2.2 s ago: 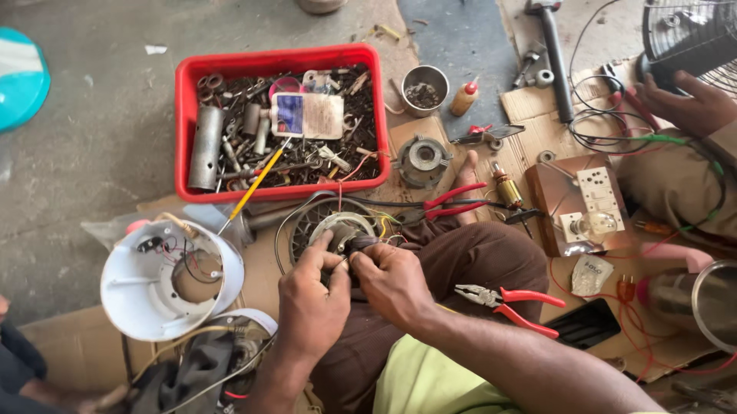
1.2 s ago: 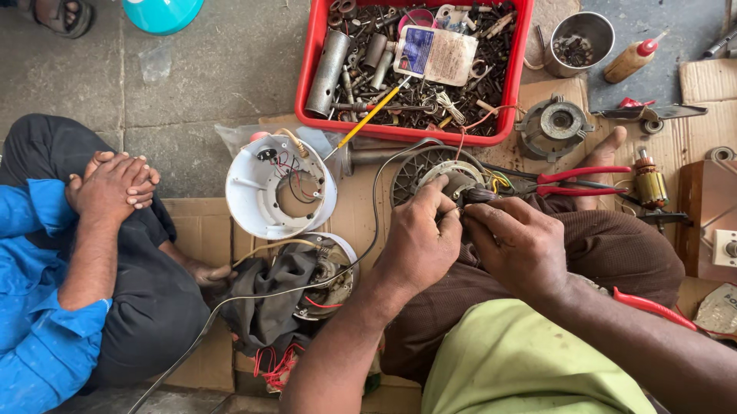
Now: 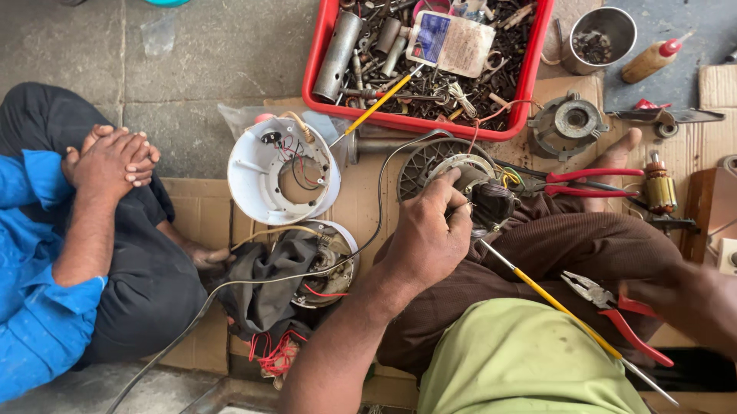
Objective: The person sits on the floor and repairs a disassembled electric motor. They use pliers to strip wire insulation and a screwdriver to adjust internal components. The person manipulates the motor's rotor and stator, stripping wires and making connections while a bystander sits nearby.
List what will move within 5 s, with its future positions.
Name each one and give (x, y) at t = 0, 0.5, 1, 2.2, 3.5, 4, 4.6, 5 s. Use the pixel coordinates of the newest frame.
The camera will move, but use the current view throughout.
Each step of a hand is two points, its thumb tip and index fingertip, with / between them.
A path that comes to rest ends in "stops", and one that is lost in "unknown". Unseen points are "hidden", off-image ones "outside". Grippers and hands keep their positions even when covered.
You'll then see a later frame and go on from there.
red-handled combination pliers: (613, 308) (599, 317) (583, 254) (540, 227) (558, 227) (542, 224) (543, 225) (558, 229)
left hand: (463, 208)/(459, 177) (463, 206)/(459, 180) (463, 211)/(459, 182) (464, 212)/(461, 191) (465, 208)/(460, 193) (466, 213)/(458, 207) (467, 212)/(460, 206) (469, 212)/(463, 181)
right hand: (617, 288)/(635, 280) (616, 340)/(625, 348) (593, 297)/(598, 267) (564, 259)/(566, 233) (589, 265)/(584, 233) (573, 257)/(569, 230) (596, 247)/(580, 227) (615, 251)/(600, 246)

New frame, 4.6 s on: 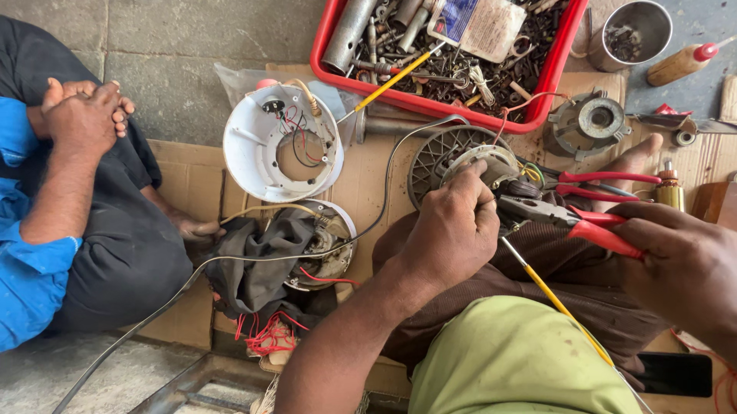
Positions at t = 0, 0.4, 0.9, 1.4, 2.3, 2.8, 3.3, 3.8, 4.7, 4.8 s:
red-handled combination pliers: (573, 221) (577, 224) (574, 230) (594, 219) (578, 218) (575, 216) (578, 214) (585, 218) (576, 218) (577, 218)
left hand: (488, 202)/(482, 194) (490, 202)/(487, 167) (491, 201)/(488, 169) (489, 199)/(487, 166) (489, 200)/(485, 172) (487, 201)/(484, 167) (487, 200)/(485, 164) (487, 200)/(485, 172) (489, 199)/(487, 166) (488, 199)/(487, 166)
right hand: (619, 246)/(604, 225) (630, 250)/(613, 244) (643, 264)/(627, 260) (626, 257)/(616, 232) (615, 253)/(608, 227) (621, 254)/(608, 225) (634, 234)/(614, 222) (647, 258)/(632, 242) (631, 249)/(613, 232) (628, 245)/(611, 231)

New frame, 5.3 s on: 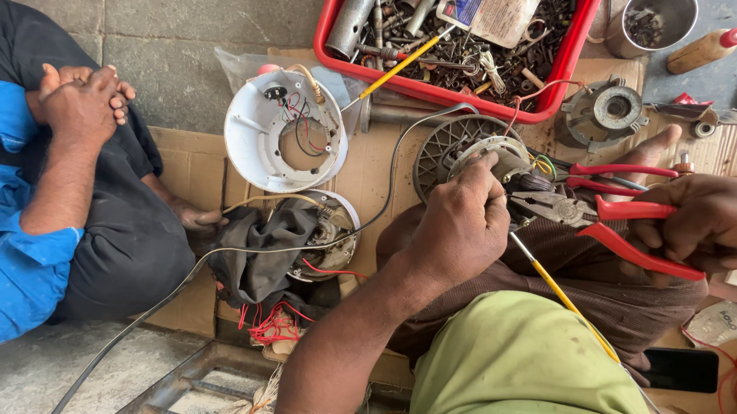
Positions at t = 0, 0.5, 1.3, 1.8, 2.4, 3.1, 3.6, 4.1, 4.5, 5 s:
red-handled combination pliers: (594, 217) (626, 307) (673, 344) stops
left hand: (498, 194)/(497, 166) (498, 193)/(498, 158) (499, 197)/(498, 168) (500, 194)/(496, 175) (498, 198)/(499, 165) (501, 198)/(502, 163) (494, 199)/(493, 167) (493, 198)/(487, 189) (492, 204)/(491, 167) (504, 195)/(498, 195)
right hand: (670, 252)/(647, 242) (677, 337)/(660, 323) (539, 233)/(531, 210) (513, 222)/(503, 199) (519, 204)/(506, 201) (516, 192)/(502, 198) (512, 196)/(494, 201) (514, 208)/(496, 197) (508, 215)/(496, 198) (498, 215)/(491, 199)

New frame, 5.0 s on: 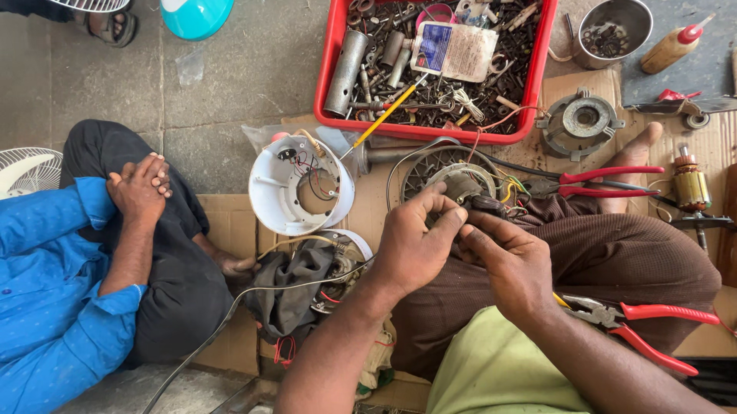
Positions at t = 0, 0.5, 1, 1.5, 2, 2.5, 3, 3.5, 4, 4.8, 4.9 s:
electric motor stator assembly with wires: (472, 199) (472, 198) (461, 201) (460, 199) (473, 184) (451, 206) (451, 200) (456, 199) (459, 195) stops
left hand: (460, 210)/(458, 211) (468, 204)/(459, 217) (409, 187)/(405, 174) (488, 248)/(430, 202) (487, 202)/(446, 158) (463, 244)/(450, 172) (446, 241)/(457, 164) (451, 194)/(437, 143) (462, 184)/(443, 141) stops
right hand: (468, 229)/(464, 216) (469, 228)/(464, 215) (468, 226)/(464, 213) (477, 207)/(469, 200) (519, 183)/(504, 170) (521, 189)/(509, 168) (494, 202)/(488, 184) (485, 165)/(475, 159) (472, 162)/(467, 153) stops

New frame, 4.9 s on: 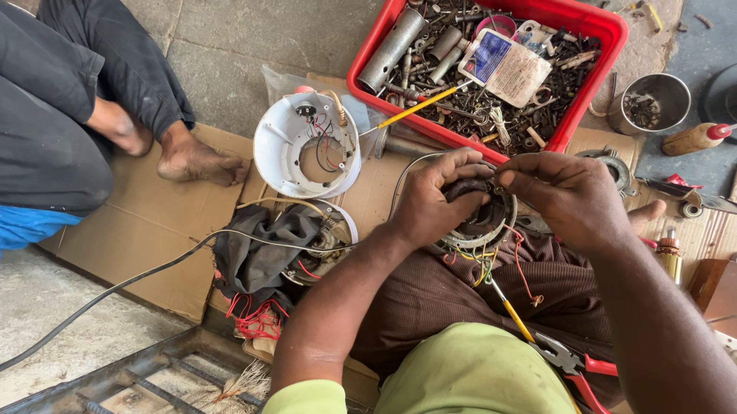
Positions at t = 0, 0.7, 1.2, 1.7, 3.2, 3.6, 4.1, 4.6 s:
electric motor stator assembly with wires: (477, 209) (471, 215) (466, 221) (471, 214) stops
bundle of cream insulation sleeves: (500, 123) (500, 123) (500, 123) (500, 123) (503, 130) (513, 128) (587, 153) (562, 224)
left hand: (483, 198)/(480, 155) (475, 196)/(480, 159) (462, 188)/(467, 160) (465, 190)/(469, 160) (393, 270)/(378, 260) (389, 272)/(379, 262) (398, 231)/(384, 215) (569, 250)/(552, 214)
right hand: (507, 181)/(505, 172) (491, 183)/(481, 172) (486, 191)/(480, 172) (500, 176)/(499, 163) (504, 152)/(514, 151) (513, 149)/(518, 152) (583, 182)/(570, 174) (572, 280)/(569, 264)

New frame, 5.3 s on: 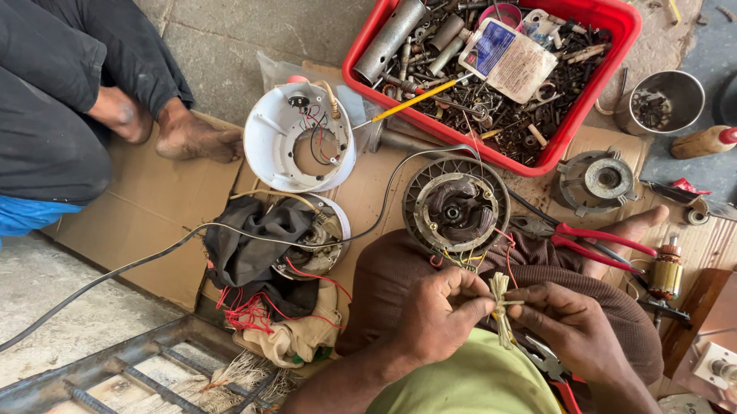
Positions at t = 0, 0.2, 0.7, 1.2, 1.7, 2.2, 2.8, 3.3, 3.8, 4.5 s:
red-handled combination pliers: (557, 373) (557, 373) (557, 373) (557, 373) (557, 373) (557, 373) (557, 373) (557, 373) (569, 386) (590, 387)
bundle of cream insulation sleeves: (501, 308) (492, 306) (471, 299) (469, 281) (470, 291) (472, 304) (489, 308) (456, 338) (465, 327) (475, 330)
left hand: (491, 304)/(486, 298) (481, 301)/(477, 292) (460, 293)/(451, 285) (460, 289)/(450, 272) (452, 281)/(452, 267) (453, 276)/(466, 268) (476, 329)/(477, 289) (483, 310)/(485, 305) (474, 310)/(479, 300) (500, 298)/(500, 301)
right hand: (518, 313)/(508, 302) (507, 319)/(498, 298) (486, 317)/(481, 291) (480, 316)/(474, 300) (484, 308)/(497, 305) (498, 304)/(490, 291) (544, 306)/(534, 293) (636, 321)/(626, 314) (561, 413)/outside (565, 413)/(567, 397)

